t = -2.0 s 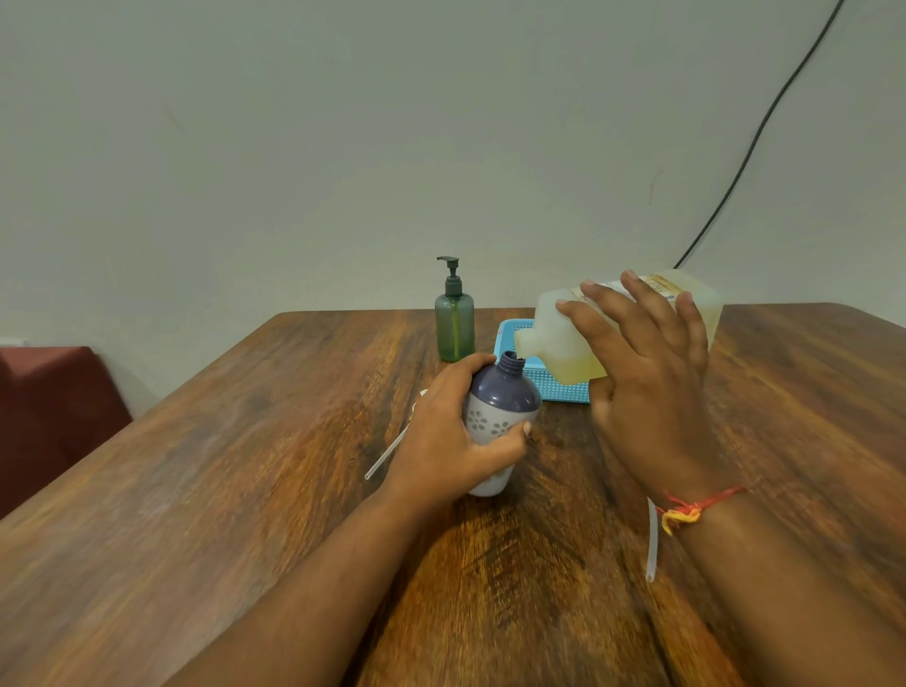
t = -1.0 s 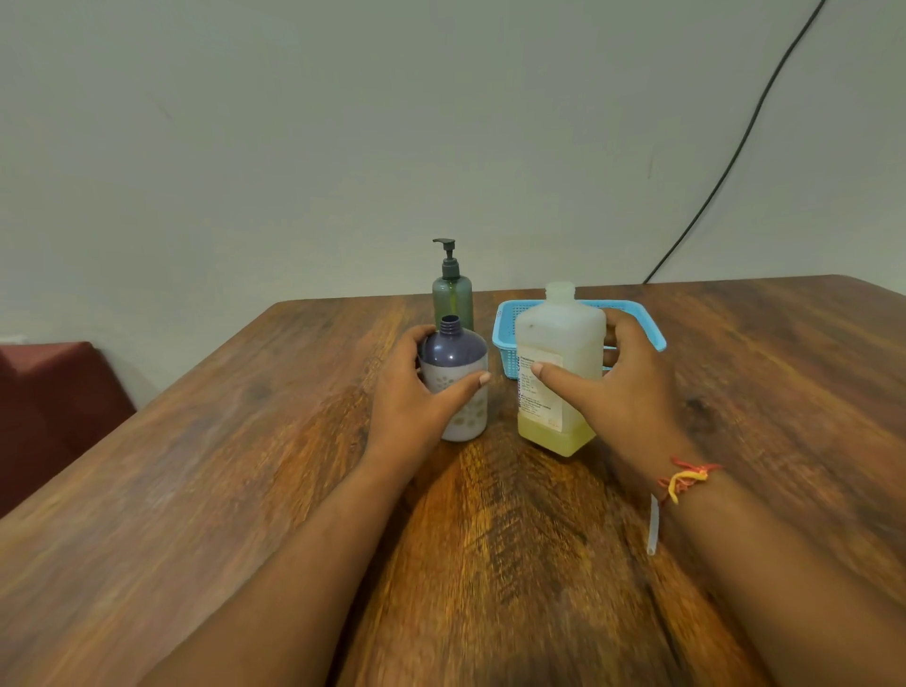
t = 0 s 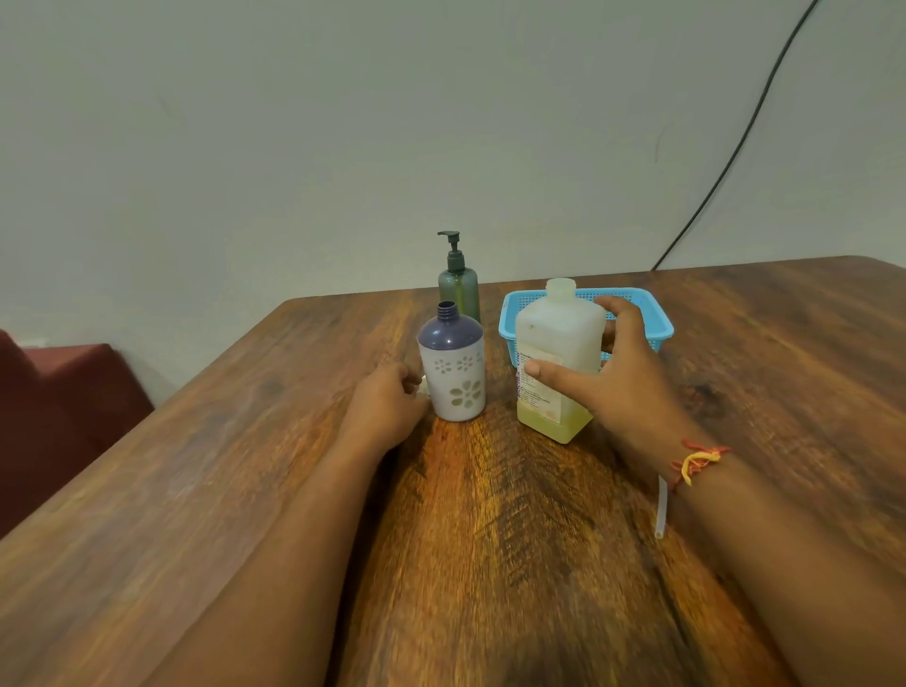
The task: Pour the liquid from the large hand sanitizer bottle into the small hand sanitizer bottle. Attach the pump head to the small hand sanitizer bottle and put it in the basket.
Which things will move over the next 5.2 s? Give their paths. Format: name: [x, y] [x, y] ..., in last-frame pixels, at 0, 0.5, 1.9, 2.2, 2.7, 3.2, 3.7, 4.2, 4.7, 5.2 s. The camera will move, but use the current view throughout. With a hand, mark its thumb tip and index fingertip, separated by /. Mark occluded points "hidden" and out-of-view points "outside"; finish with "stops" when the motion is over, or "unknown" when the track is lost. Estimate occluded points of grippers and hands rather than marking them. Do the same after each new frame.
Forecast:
small white pump head: [423, 385] [391, 329] [401, 206] [434, 249] [428, 277] [437, 280] [445, 294] [445, 296] [443, 300] [441, 302]
left hand: [422, 395]/[418, 378] [377, 352]/[379, 341] [422, 247]/[410, 236] [443, 286]/[438, 267] [446, 308]/[440, 293] [453, 280]/[454, 290] [461, 306]/[448, 298] [457, 309]/[446, 300] [446, 295]/[457, 285] [436, 306]/[461, 293]
right hand: [532, 355]/[592, 294] [638, 284]/[639, 277] [444, 379]/[459, 316] [445, 375]/[461, 314] [446, 369]/[461, 315] [444, 373]/[459, 318] [444, 370]/[458, 313] [438, 368]/[460, 309] stops

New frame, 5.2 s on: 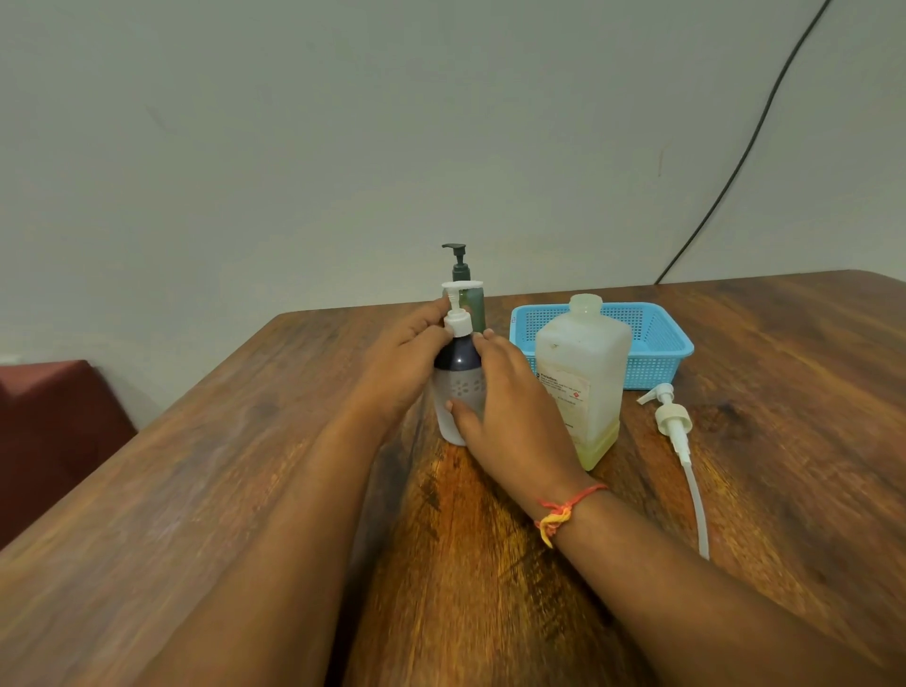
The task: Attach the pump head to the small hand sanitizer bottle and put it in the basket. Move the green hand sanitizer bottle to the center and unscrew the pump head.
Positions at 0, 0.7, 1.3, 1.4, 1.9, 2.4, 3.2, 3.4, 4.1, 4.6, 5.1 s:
small purple and white floral bottle: [459, 387] [464, 388] [463, 388] [463, 388] [464, 388] [463, 386] [459, 379] [478, 337] [670, 282] [636, 315] [640, 311]
small white pump head: [457, 320] [457, 318] [455, 318] [456, 318] [457, 320] [455, 315] [445, 299] [477, 227] [690, 210] [647, 265] [645, 266]
left hand: [449, 324]/[476, 310] [481, 322]/[465, 304] [472, 325]/[431, 288] [473, 329]/[421, 287] [479, 327]/[445, 294] [471, 326]/[449, 304] [403, 267]/[423, 276] [419, 300]/[435, 321] [474, 354]/[462, 348] [475, 355]/[461, 348] [465, 346]/[450, 343]
right hand: [448, 392]/[470, 327] [449, 390]/[470, 329] [448, 392]/[473, 324] [449, 392]/[473, 324] [447, 394]/[471, 325] [448, 393]/[470, 327] [414, 386]/[472, 308] [428, 334]/[495, 254] [643, 271]/[696, 238] [610, 321]/[655, 288] [645, 170]/[691, 154]

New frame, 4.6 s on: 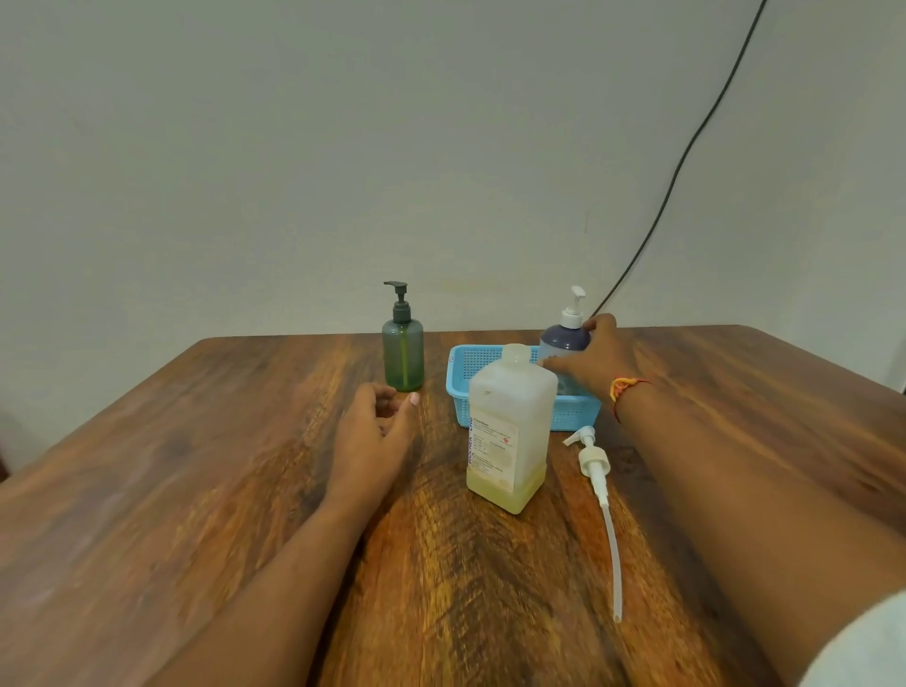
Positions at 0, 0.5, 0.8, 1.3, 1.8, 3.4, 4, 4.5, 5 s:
green sanitizer bottle: [403, 354] [403, 354] [403, 354] [385, 329] [388, 353] [417, 503] [433, 504] [442, 503] [445, 501]
dark green pump head with yellow tube: [401, 309] [401, 309] [401, 309] [395, 307] [393, 306] [413, 410] [411, 418] [427, 417] [444, 415]
left hand: [411, 394]/[397, 386] [401, 386]/[386, 381] [346, 371]/[342, 378] [319, 382]/[323, 390] [309, 385]/[311, 390] [415, 422]/[411, 410] [438, 415]/[416, 413] unknown
right hand: [539, 364]/[579, 335] [567, 237]/[605, 227] [341, 305]/[378, 294] [356, 340]/[400, 319] [368, 339]/[402, 318] [396, 496]/[405, 419] [396, 513]/[421, 424] [405, 510]/[433, 432] [410, 501]/[444, 430]

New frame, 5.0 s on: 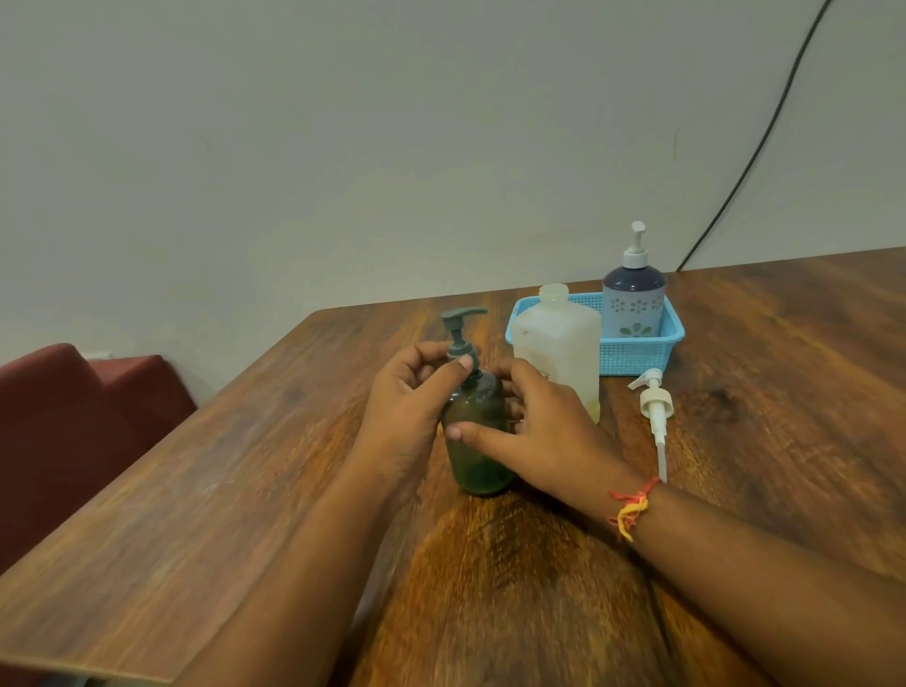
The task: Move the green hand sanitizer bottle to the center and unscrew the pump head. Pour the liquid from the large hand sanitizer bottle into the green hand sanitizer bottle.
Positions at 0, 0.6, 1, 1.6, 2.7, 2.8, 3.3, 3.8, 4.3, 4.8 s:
large translucent sanitizer bottle: [559, 356] [559, 356] [559, 356] [559, 356] [548, 365] [549, 366] [559, 359] [586, 324] [594, 317] [601, 312]
green sanitizer bottle: [478, 429] [478, 427] [483, 423] [480, 415] [493, 411] [496, 404] [499, 389] stops
dark green pump head with yellow tube: [462, 350] [367, 247] [412, 324] [436, 401] [404, 461] stops
left hand: [466, 346]/[460, 343] [381, 245]/[371, 261] [423, 330]/[406, 346] [447, 414]/[429, 400] [482, 369]/[484, 350] [489, 365]/[485, 346] [506, 358]/[483, 333] [528, 385]/[488, 332] [525, 385]/[487, 331] [527, 388]/[496, 331]
right hand: [448, 428]/[482, 370] [449, 434]/[481, 370] [452, 431]/[481, 369] [456, 424]/[489, 352] [540, 333]/[592, 286] [538, 340]/[597, 295] [538, 366]/[590, 309] [551, 357]/[586, 278] [586, 350]/[583, 273] [602, 346]/[579, 269]

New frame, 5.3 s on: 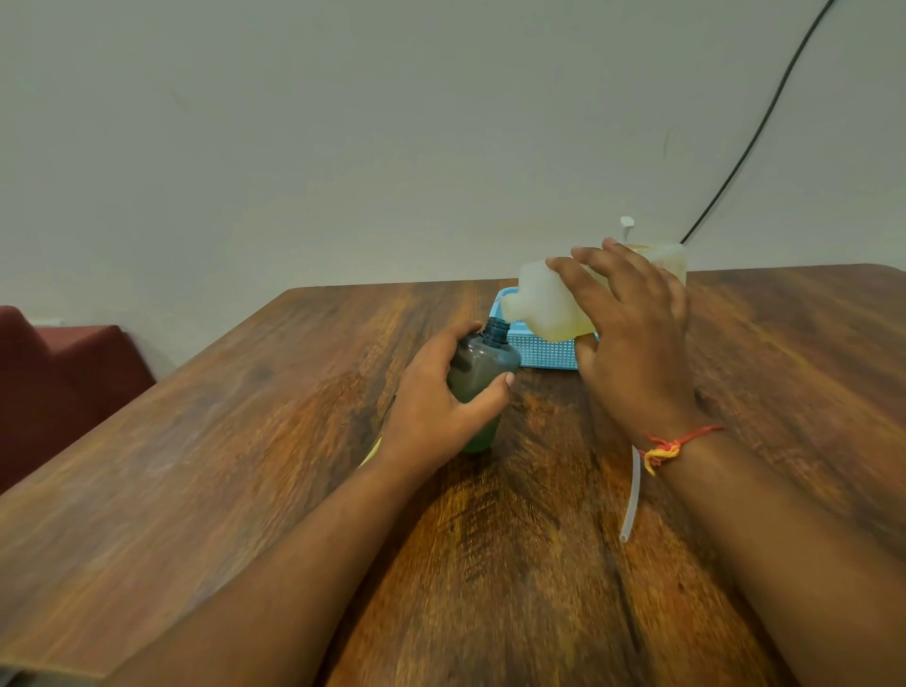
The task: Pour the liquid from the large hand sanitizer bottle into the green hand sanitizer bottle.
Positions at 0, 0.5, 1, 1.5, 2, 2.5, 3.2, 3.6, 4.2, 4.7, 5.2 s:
large translucent sanitizer bottle: [595, 293] [597, 289] [596, 289] [598, 286] [598, 286] [600, 283] [603, 281] [605, 279] [605, 276] [606, 273] [605, 269]
right hand: [593, 336]/[565, 255] [600, 332]/[565, 252] [602, 330]/[565, 253] [605, 331]/[565, 255] [606, 331]/[565, 254] [608, 329]/[567, 252] [611, 329]/[565, 252] [610, 327]/[567, 250] [608, 320]/[564, 251] [607, 314]/[561, 251] [606, 306]/[559, 252]

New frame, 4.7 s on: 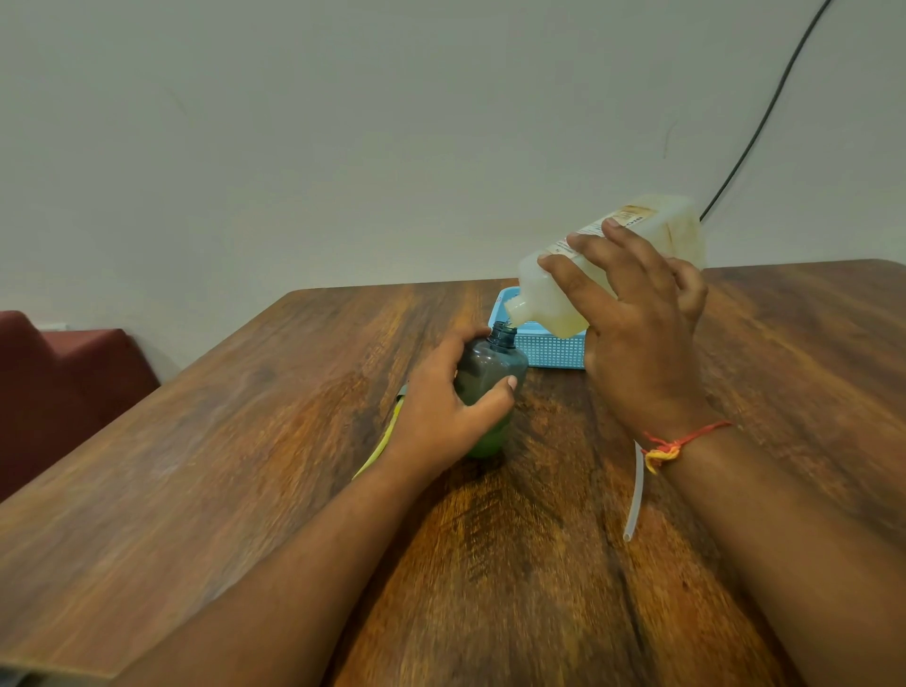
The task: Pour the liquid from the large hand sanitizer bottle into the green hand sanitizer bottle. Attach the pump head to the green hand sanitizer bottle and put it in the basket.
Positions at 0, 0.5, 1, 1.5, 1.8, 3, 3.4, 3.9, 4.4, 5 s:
large translucent sanitizer bottle: [606, 269] [604, 265] [597, 258] [592, 246] [588, 242] [563, 348] [564, 322] stops
dark green pump head with yellow tube: [402, 392] [402, 392] [402, 392] [402, 392] [402, 392] [402, 392] [402, 392] [415, 381] [346, 270] [362, 266]
left hand: [512, 382]/[495, 325] [512, 382]/[495, 325] [511, 381]/[493, 325] [513, 382]/[492, 323] [512, 382]/[492, 324] [509, 377]/[475, 326] [501, 353]/[467, 322] [433, 391]/[409, 386] [361, 272]/[353, 266] [377, 272]/[374, 263]
right hand: [608, 311]/[561, 249] [607, 303]/[559, 250] [594, 293]/[552, 248] [584, 277]/[542, 250] [586, 276]/[538, 252] [543, 349]/[586, 281] [549, 306]/[606, 263] [479, 374]/[511, 335] [468, 398]/[496, 315] [462, 400]/[487, 313]

